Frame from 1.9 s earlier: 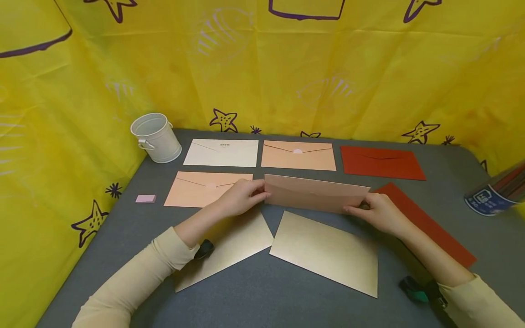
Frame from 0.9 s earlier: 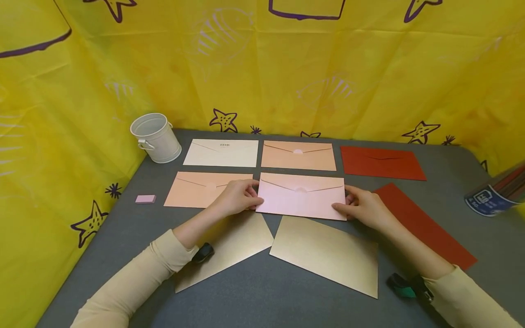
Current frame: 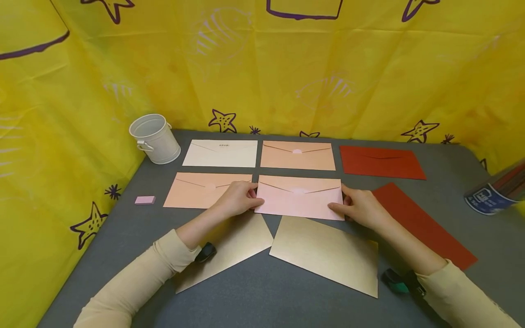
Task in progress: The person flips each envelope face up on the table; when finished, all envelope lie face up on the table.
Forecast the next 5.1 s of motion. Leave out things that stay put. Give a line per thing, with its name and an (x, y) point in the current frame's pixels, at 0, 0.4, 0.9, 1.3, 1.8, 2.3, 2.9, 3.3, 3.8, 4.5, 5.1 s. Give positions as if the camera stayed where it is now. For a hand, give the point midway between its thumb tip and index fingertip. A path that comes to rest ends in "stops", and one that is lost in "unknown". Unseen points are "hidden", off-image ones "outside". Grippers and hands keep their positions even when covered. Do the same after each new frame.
red envelope: (424, 225) (424, 225) (424, 225) (424, 225) (424, 225) (424, 225) (411, 227) (400, 228) (397, 229) (397, 224) (402, 215)
left hand: (259, 201) (258, 203) (261, 210) (262, 201) (261, 199) (294, 205) (357, 215) (359, 208) (357, 211) (359, 205) (368, 197)
right hand: (333, 206) (332, 204) (334, 199) (334, 200) (333, 202) (363, 208) (407, 228) (401, 234) (403, 239) (407, 237) (430, 235)

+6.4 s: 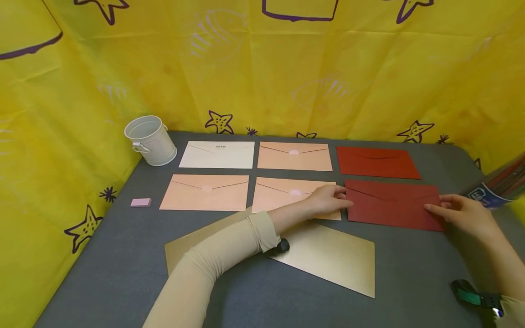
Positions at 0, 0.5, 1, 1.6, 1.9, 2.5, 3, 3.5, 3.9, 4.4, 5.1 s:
gold envelope: (217, 246) (217, 246) (217, 246) (217, 246) (217, 246) (219, 245) (226, 249) (227, 248) (227, 249) (226, 245) (221, 231)
gold envelope: (323, 253) (323, 253) (323, 253) (323, 253) (323, 253) (323, 253) (341, 261) (342, 266) stops
left hand: (350, 197) (350, 200) (347, 207) (279, 212) (247, 225) (190, 266) (194, 268) (191, 263) (191, 264) (185, 267) (161, 239)
right hand: (438, 203) (436, 203) (432, 205) (354, 204) (305, 218) (262, 244) (274, 250) (264, 251) (262, 252) (264, 248) (266, 229)

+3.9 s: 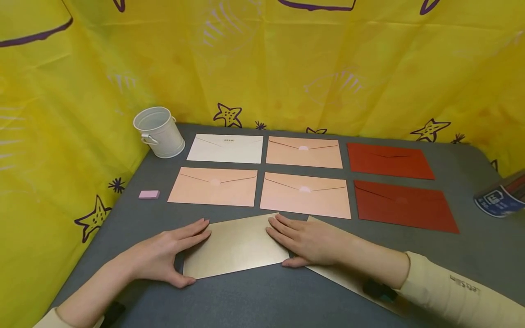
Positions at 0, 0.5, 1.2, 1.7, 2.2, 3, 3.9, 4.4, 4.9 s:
gold envelope: (235, 245) (235, 242) (231, 228) (210, 234) (198, 241) stops
gold envelope: (353, 265) (353, 265) (353, 265) (353, 265) (353, 265) (353, 265) (339, 263) (328, 263) (325, 265)
left hand: (199, 258) (193, 262) (170, 233) (159, 210) (155, 216) (151, 221) (277, 261) (286, 267) (285, 266)
right hand: (271, 249) (273, 246) (277, 226) (254, 221) (242, 227) (248, 228) (297, 265) (334, 277) (353, 281)

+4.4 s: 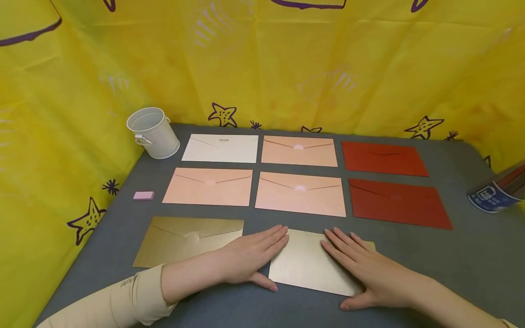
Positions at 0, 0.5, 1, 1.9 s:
gold envelope: (322, 261) (320, 263) (313, 249) (300, 247)
left hand: (281, 266) (280, 265) (267, 248) (254, 222)
right hand: (328, 275) (348, 279) (351, 263) (331, 231)

